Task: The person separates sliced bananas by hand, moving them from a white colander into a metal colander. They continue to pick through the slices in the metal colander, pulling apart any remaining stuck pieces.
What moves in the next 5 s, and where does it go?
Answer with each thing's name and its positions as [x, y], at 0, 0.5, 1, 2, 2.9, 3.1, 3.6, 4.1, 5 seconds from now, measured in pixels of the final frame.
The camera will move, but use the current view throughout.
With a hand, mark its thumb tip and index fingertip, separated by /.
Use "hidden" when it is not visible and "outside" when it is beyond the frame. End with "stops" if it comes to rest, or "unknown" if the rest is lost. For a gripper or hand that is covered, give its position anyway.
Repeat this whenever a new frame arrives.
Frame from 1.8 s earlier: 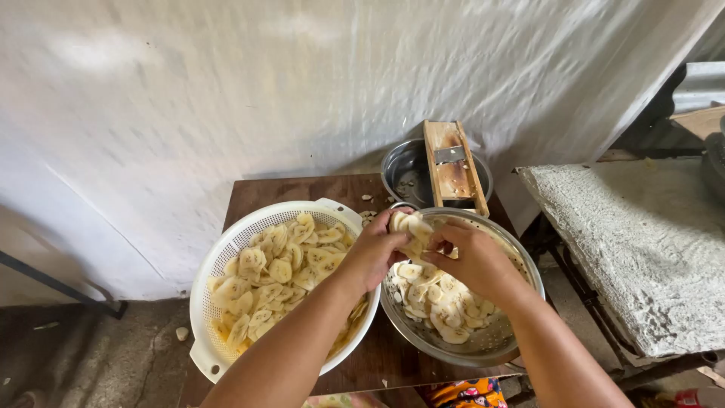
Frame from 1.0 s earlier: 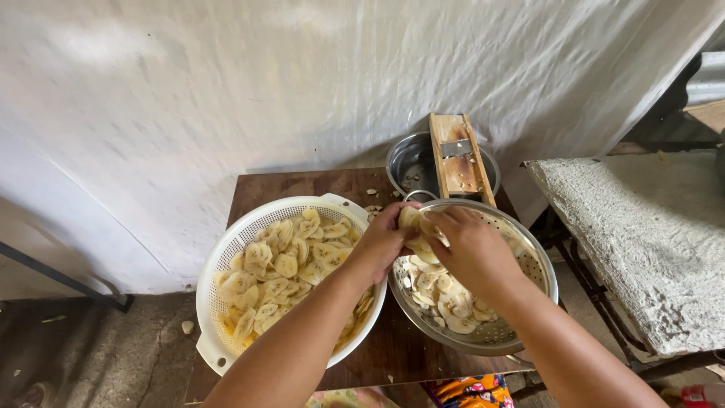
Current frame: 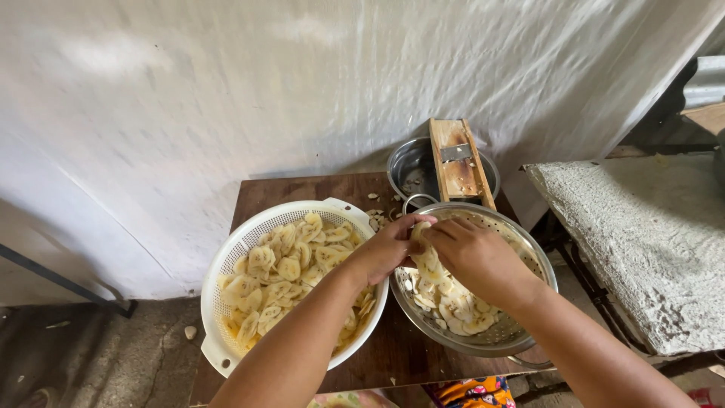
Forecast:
left hand: [428, 246]/[437, 222] [425, 252]/[438, 222] [424, 241]/[437, 222] [420, 240]/[439, 227] [422, 234]/[438, 226] [425, 232]/[438, 226] [426, 230]/[439, 229] [427, 232]/[436, 232] [434, 243]/[438, 230]
right hand: [438, 255]/[426, 231] [447, 242]/[436, 228] [466, 285]/[466, 273] [448, 253]/[451, 241] [427, 247]/[432, 236] [431, 244]/[435, 231] [432, 240]/[437, 228] [454, 230]/[453, 217] [454, 235]/[454, 227]

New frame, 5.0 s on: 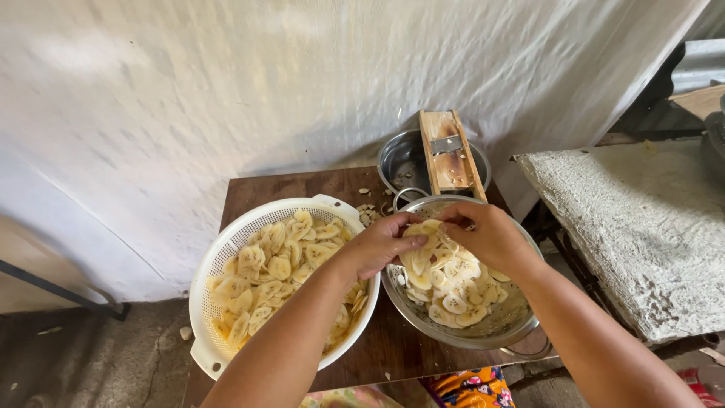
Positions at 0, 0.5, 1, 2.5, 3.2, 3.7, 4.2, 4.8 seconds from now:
left hand: [424, 239]/[428, 226] [417, 243]/[427, 225] [423, 245]/[429, 228] [418, 241]/[431, 230] [424, 237]/[427, 235] [424, 241]/[431, 236] [419, 249]/[420, 209] [419, 256]/[424, 207]
right hand: [443, 231]/[444, 222] [473, 284]/[477, 279] [431, 250]/[428, 237] [434, 258]/[437, 243] [459, 278]/[463, 271] [448, 242]/[450, 233] [466, 273]/[462, 268] [456, 244]/[457, 235]

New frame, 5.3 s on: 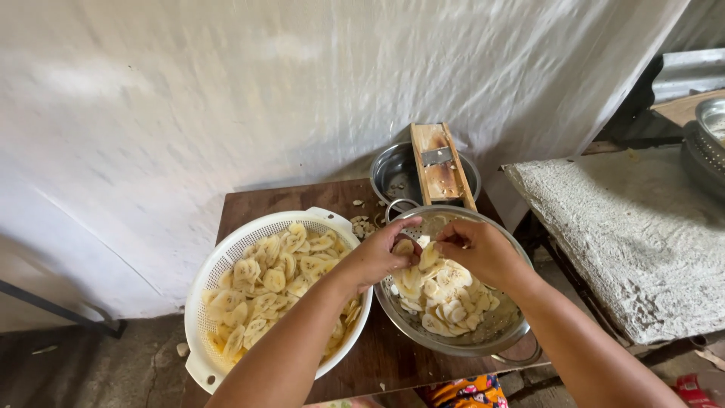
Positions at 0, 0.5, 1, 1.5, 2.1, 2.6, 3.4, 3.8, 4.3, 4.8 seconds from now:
left hand: [413, 263]/[423, 220] [417, 257]/[417, 217] [403, 256]/[411, 215] [396, 238]/[389, 211] [397, 240]/[391, 209] [391, 239]/[386, 206] [420, 250]/[423, 245] [413, 252]/[420, 245] [412, 243]/[415, 241] [425, 260]/[423, 258]
right hand: [437, 250]/[440, 244] [471, 287]/[473, 280] [435, 247]/[434, 238] [424, 277]/[424, 252] [476, 249]/[473, 241] [428, 267]/[421, 267] [450, 252]/[443, 246] [452, 248]/[443, 225] [483, 251]/[479, 236] [470, 282]/[465, 278]

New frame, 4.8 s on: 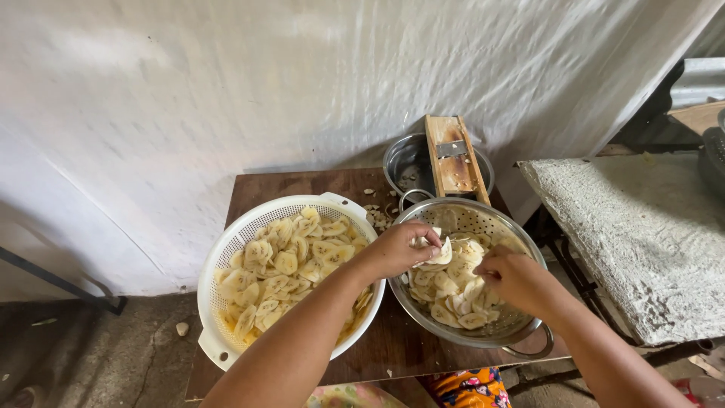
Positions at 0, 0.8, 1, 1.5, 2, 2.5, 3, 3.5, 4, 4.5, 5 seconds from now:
clump of banana slices: [432, 248] [417, 241] [423, 244] [420, 240] [424, 240] [428, 235] [431, 235] [420, 229] [427, 234] [434, 236] [423, 230]
left hand: [440, 252]/[438, 251] [408, 247]/[426, 220] [416, 244]/[428, 218] [420, 246]/[427, 211] [420, 239]/[425, 210] [420, 245]/[421, 200] [424, 246]/[426, 199] [413, 225]/[414, 202] [422, 239]/[421, 198] [426, 244]/[426, 197] [412, 228]/[409, 196]
right hand: [481, 277]/[476, 273] [454, 302]/[450, 286] [451, 266]/[442, 241] [468, 237]/[466, 226] [449, 261]/[446, 252] [429, 235]/[435, 221] [440, 243]/[438, 224] [440, 286]/[442, 287] [431, 238]/[428, 247] [441, 237]/[433, 247] [445, 256]/[457, 265]

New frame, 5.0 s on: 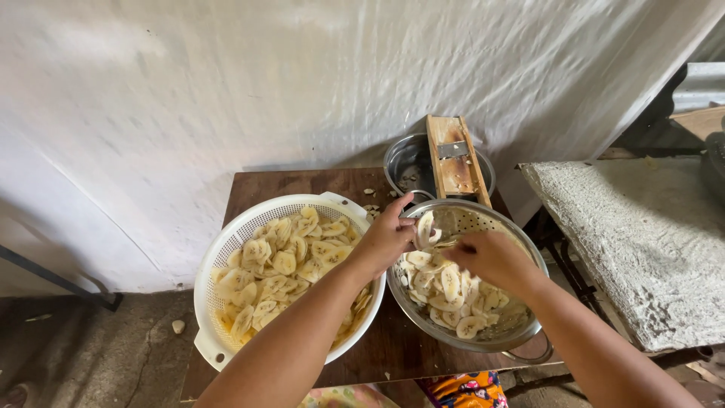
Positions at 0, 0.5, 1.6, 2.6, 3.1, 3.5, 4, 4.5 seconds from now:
clump of banana slices: [426, 230] [431, 233] [432, 240] [431, 245] [429, 245] [429, 244] [431, 240] [430, 238]
left hand: [415, 228]/[412, 195] [421, 235]/[419, 194] [428, 235]/[421, 199] [423, 238]/[417, 196] [422, 240]/[416, 194] [423, 241]/[417, 192] [421, 236]/[414, 191] [415, 259]/[436, 211]
right hand: [447, 256]/[460, 266] [435, 233]/[433, 245] [443, 242]/[441, 249] [436, 247]/[428, 232] [437, 251]/[438, 237] [441, 257]/[443, 242] [441, 272]/[446, 262] [443, 273]/[439, 260]

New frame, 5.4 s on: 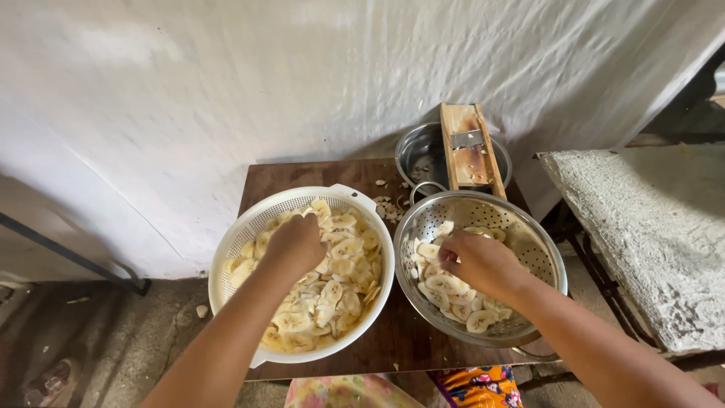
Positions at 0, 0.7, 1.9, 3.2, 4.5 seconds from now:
clump of banana slices: hidden [315, 230] [406, 219] [412, 231] [420, 235]
left hand: [326, 245]/[312, 231] [305, 240]/[307, 212] [399, 214]/[399, 189] [407, 227]/[411, 196] [410, 231]/[409, 192]
right hand: [443, 267]/[447, 261] [450, 244]/[445, 235] [411, 227]/[416, 214] [429, 251]/[422, 232] [439, 240]/[445, 234]

